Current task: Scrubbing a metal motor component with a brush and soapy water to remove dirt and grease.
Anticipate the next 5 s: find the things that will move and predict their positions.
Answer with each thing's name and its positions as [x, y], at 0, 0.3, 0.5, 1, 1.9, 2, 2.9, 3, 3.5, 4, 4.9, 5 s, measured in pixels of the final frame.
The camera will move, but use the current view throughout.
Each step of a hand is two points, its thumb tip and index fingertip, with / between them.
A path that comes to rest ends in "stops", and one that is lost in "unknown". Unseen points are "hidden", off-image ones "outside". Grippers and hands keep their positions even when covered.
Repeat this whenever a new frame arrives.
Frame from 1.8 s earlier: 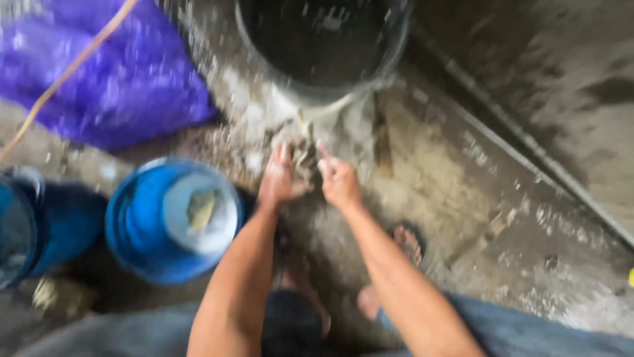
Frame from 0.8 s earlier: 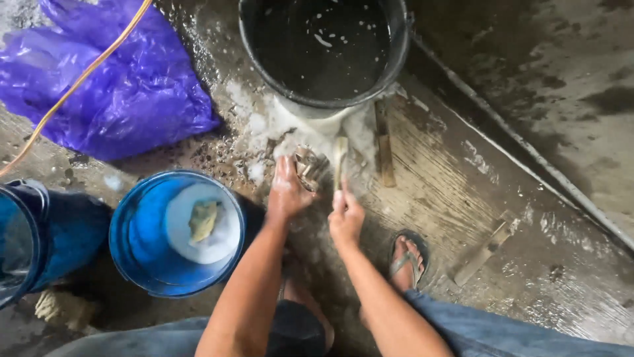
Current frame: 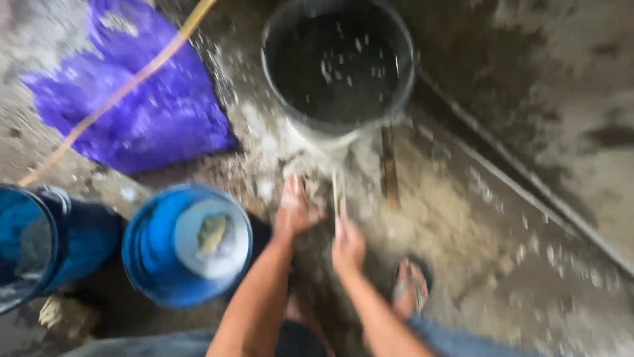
metal motor component: [312, 190] [313, 192] [314, 202] [317, 195] [318, 202] [319, 195] [319, 182] [323, 185] [317, 191] [319, 187] [313, 187] [314, 192]
wooden-handled scrub brush: [339, 196] [337, 199] [332, 188] [278, 232] [341, 203] [360, 200] [340, 206] [343, 218] [338, 217] [336, 182] [338, 203] [330, 181]
left hand: [321, 214]/[301, 178] [324, 220]/[296, 179] [322, 218]/[302, 188] [342, 224]/[307, 185] [317, 196]/[313, 187] [333, 193]/[318, 190] [326, 172]/[316, 167] [334, 179]/[327, 178] [325, 184]/[315, 181] [325, 181]/[314, 179] [315, 181]/[306, 177] [314, 182]/[304, 179]
right hand: [337, 227]/[340, 218] [336, 229]/[339, 217] [336, 219]/[339, 210] [301, 258]/[290, 239] [368, 228]/[359, 202] [375, 224]/[366, 230] [339, 237]/[342, 223] [337, 256]/[345, 240] [334, 252]/[340, 237] [342, 209]/[340, 204] [340, 229]/[344, 215] [335, 208]/[332, 211]

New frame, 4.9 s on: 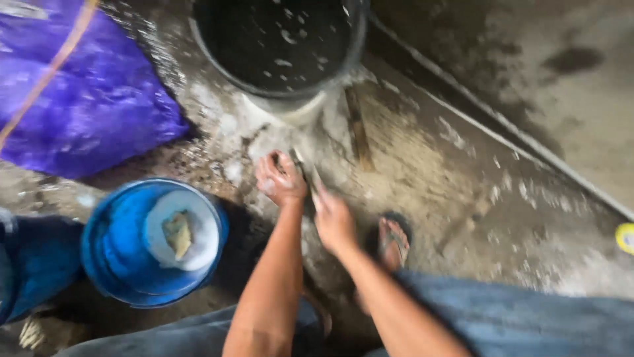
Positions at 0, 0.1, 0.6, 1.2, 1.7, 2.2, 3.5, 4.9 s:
metal motor component: [283, 164] [286, 168] [285, 165] [284, 156] [270, 175] [270, 172] [286, 168] [285, 170]
wooden-handled scrub brush: [311, 176] [300, 155] [322, 196] [328, 168] [311, 205] [298, 183] [320, 194] [298, 155]
left hand: [284, 156]/[275, 154] [283, 158]/[273, 157] [284, 160]/[273, 159] [303, 138]/[258, 163] [272, 165]/[256, 163] [281, 162]/[257, 174] [292, 163]/[272, 167] [291, 161]/[277, 163]
right hand: [316, 202]/[319, 187] [309, 182]/[307, 185] [319, 218]/[322, 205] [339, 187]/[338, 182] [323, 233]/[319, 213] [304, 204]/[299, 185] [325, 219]/[326, 204] [307, 178]/[310, 168]

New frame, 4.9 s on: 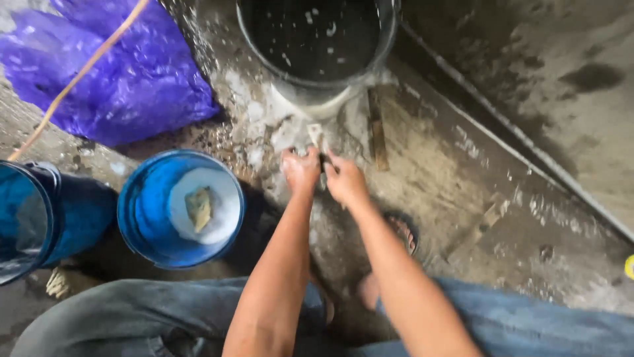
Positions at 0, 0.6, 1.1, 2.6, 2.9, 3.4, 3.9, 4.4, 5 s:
metal motor component: [303, 157] [293, 149] [279, 162] [293, 156] [292, 162] [299, 159] [276, 174] [288, 177] [301, 180]
wooden-handled scrub brush: [319, 142] [345, 137] [345, 137] [345, 137] [345, 137] [343, 129] [212, 164] [241, 163] [278, 162]
left hand: [310, 148]/[296, 150] [292, 148]/[279, 146] [274, 151]/[263, 154] [303, 176]/[270, 151] [311, 174]/[272, 156] [320, 172]/[278, 160] [298, 187]/[257, 179] [299, 186]/[272, 171] [295, 168]/[288, 163]
right hand: [325, 165]/[328, 157] [324, 45]/[322, 57] [282, 85]/[281, 115] [306, 36]/[303, 57] [290, 128]/[289, 139] [339, 166]/[347, 140] [248, 161]/[231, 149] [210, 187]/[207, 182] [315, 162]/[280, 150]

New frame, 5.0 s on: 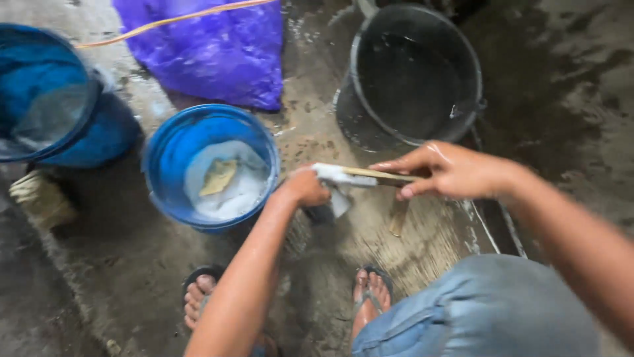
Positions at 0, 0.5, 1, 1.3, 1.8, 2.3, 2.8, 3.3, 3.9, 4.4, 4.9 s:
metal motor component: [325, 205] [332, 185] [330, 176] [328, 176] [329, 182] [329, 185] [330, 186] stops
wooden-handled scrub brush: [365, 177] [363, 198] [353, 187] [358, 183] [367, 203] [358, 173] [367, 196] [363, 185] [362, 186] [225, 161] [253, 171]
left hand: [327, 191]/[319, 183] [350, 175]/[315, 174] [354, 174]/[320, 165] [350, 172]/[316, 168] [346, 177]/[317, 168] [348, 181]/[316, 173] [351, 184]/[319, 173] [355, 186]/[321, 172] [356, 186]/[323, 170] [346, 185]/[314, 171] [347, 190]/[319, 173]
right hand: [399, 194]/[368, 168] [366, 227]/[363, 214] [355, 215]/[352, 209] [359, 213]/[356, 208] [374, 238]/[372, 218] [360, 201]/[357, 184] [376, 217]/[370, 213] [369, 209]/[365, 207] [372, 207]/[366, 195] [247, 165]/[236, 169] [269, 198]/[272, 198]

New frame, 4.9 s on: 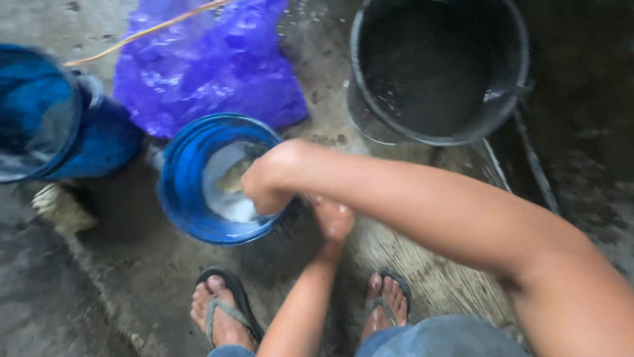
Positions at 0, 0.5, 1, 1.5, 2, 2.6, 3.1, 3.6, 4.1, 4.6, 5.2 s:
metal motor component: [340, 183] [340, 183] [349, 177] [352, 177] [352, 180] [354, 179] [353, 177] [357, 181] [342, 187] [324, 179] [318, 176]
wooden-handled scrub brush: [238, 177] [371, 180] [386, 201] [369, 172] [386, 208] [395, 221] [390, 209] [381, 181] [409, 191] [357, 188] [336, 159]
left hand: [355, 187]/[324, 168] [366, 187]/[327, 167] [374, 188]/[340, 162] [376, 187]/[343, 162] [374, 185]/[343, 163] [378, 188]/[346, 163] [374, 183]/[343, 162] [384, 189]/[339, 162] [347, 201]/[337, 179] [333, 173]/[322, 155] [327, 171]/[323, 162]
right hand: [260, 203]/[267, 200] [381, 203]/[377, 187] [394, 222]/[390, 210] [377, 198]/[374, 186] [395, 233]/[394, 215] [404, 247]/[399, 231] [402, 237]/[397, 218] [386, 204]/[385, 195] [421, 217]/[421, 200] [366, 222]/[363, 197] [348, 190]/[344, 176]

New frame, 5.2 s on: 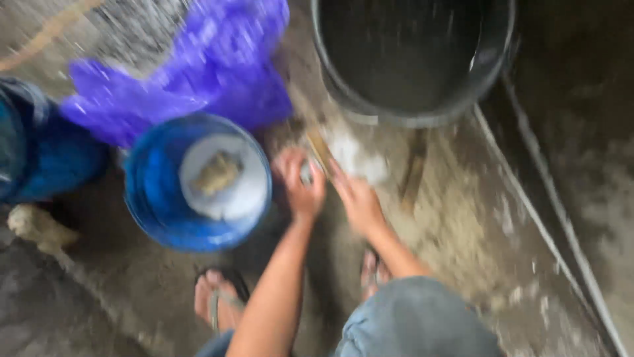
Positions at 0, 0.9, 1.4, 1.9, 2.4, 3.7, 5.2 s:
wooden-handled scrub brush: [321, 152] [329, 144] [341, 162] [358, 196] [346, 193] [240, 204] [340, 149]
left hand: [312, 165]/[307, 157] [316, 166]/[311, 157] [318, 170]/[314, 161] [319, 170]/[313, 161] [317, 171]/[310, 161] [321, 170]/[292, 161] [322, 163]/[289, 160]
right hand: [336, 183]/[331, 169] [343, 182]/[342, 175] [353, 186]/[346, 193] [370, 226]/[366, 204] [357, 214]/[353, 200] [281, 214]/[283, 210] [351, 174]/[344, 167]

